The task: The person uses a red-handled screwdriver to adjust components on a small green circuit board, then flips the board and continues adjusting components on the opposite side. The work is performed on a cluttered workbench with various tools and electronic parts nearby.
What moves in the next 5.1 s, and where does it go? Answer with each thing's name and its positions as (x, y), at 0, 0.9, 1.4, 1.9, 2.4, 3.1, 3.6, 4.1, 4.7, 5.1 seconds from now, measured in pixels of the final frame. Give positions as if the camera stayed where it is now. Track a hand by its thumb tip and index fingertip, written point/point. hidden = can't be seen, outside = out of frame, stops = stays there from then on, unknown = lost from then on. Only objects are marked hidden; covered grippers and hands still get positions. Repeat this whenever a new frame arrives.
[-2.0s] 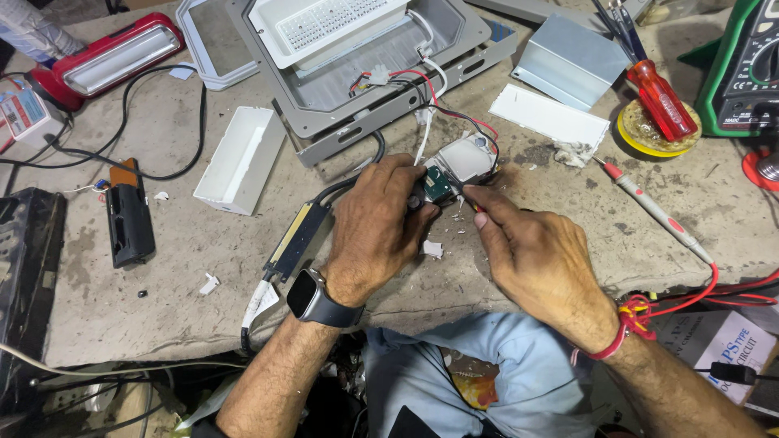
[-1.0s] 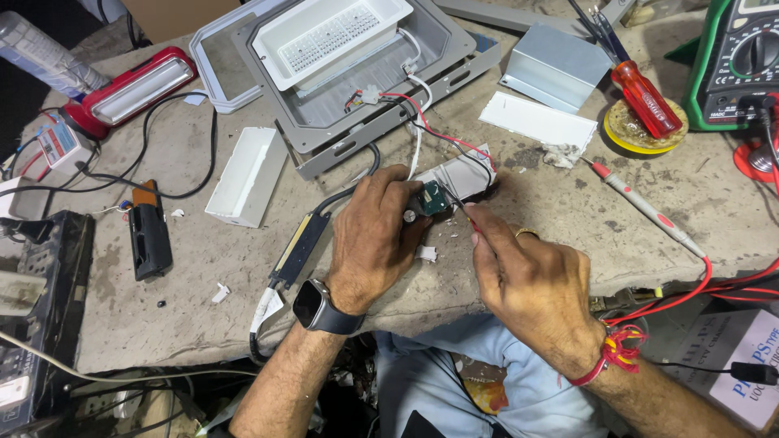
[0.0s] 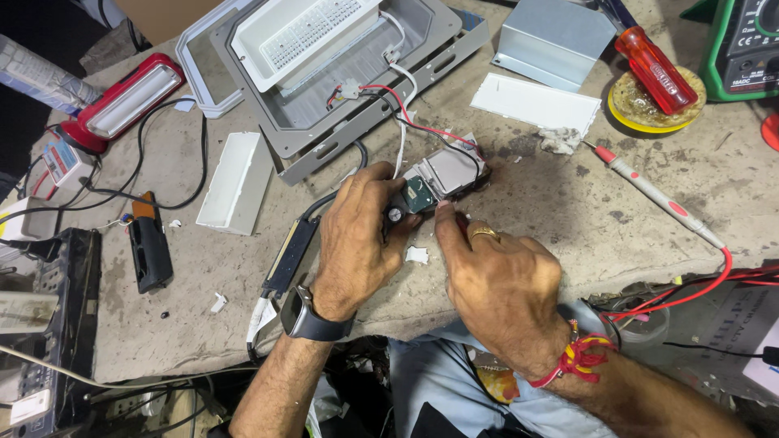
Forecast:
red-handled blade tool: (461, 218) (449, 204) (454, 212) (461, 201) (460, 193) (491, 242) (466, 219) (472, 217) (471, 231) (457, 216)
right hand: (458, 257)/(445, 208) (465, 236)/(456, 203) (458, 226)/(452, 202) (473, 211)/(464, 196) (464, 196)/(455, 187) (495, 262)/(494, 217) (481, 252)/(473, 209) (477, 231)/(472, 198) (478, 247)/(471, 206) (474, 252)/(468, 208)

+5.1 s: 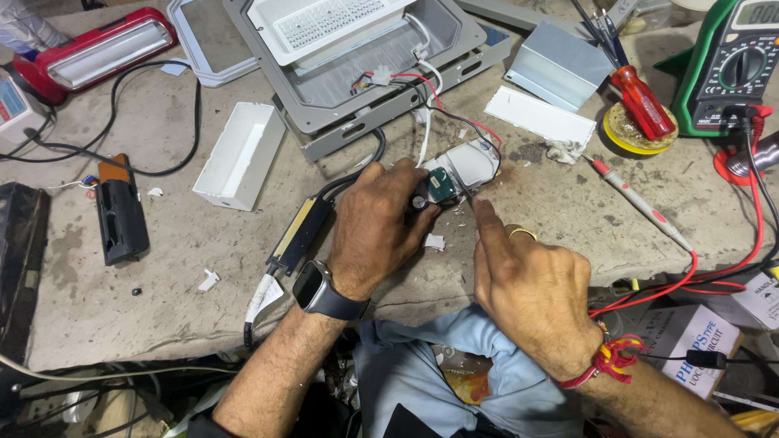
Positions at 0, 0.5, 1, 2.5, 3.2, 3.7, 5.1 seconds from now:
red-handled blade tool: (471, 203) (477, 215) (480, 205) (530, 196) (524, 144) (478, 176) (452, 188)
green circuit board in grey-white potting: (455, 173) (455, 172) (455, 169) (425, 144) stops
left hand: (435, 210)/(423, 180) (433, 210)/(423, 176) (437, 208)/(423, 171) (390, 163)/(408, 133) (370, 155)/(368, 134) (403, 173)/(401, 161) (399, 178)/(404, 165)
right hand: (484, 239)/(482, 197) (477, 230)/(475, 196) (489, 215)/(483, 194) (537, 213)/(543, 188) (527, 155)/(529, 129) (491, 187)/(482, 159) (452, 206)/(457, 169)

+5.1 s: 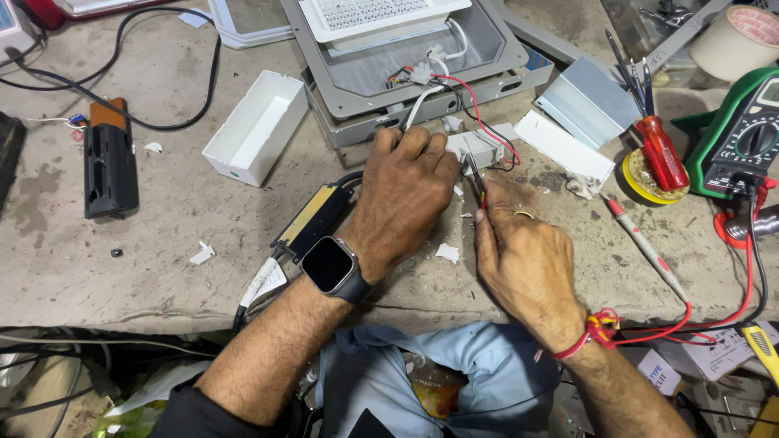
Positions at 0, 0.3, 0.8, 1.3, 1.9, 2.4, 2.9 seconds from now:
red-handled blade tool: (482, 198) (485, 190) (497, 185) (533, 192) (557, 202) (570, 205) (528, 214)
green circuit board in grey-white potting: (465, 151) (463, 150) (473, 146) (482, 144) (479, 143) (469, 149) (462, 149)
left hand: (433, 179)/(441, 166) (432, 181)/(440, 165) (444, 177)/(449, 151) (473, 162)/(471, 128) (463, 128)/(448, 138) (260, 154)/(300, 134) (420, 147)/(428, 139)
right hand: (479, 216)/(489, 181) (488, 204)/(487, 182) (507, 190)/(483, 180) (545, 202)/(523, 184) (569, 213)/(548, 187) (582, 217)/(562, 188) (530, 234)/(539, 198)

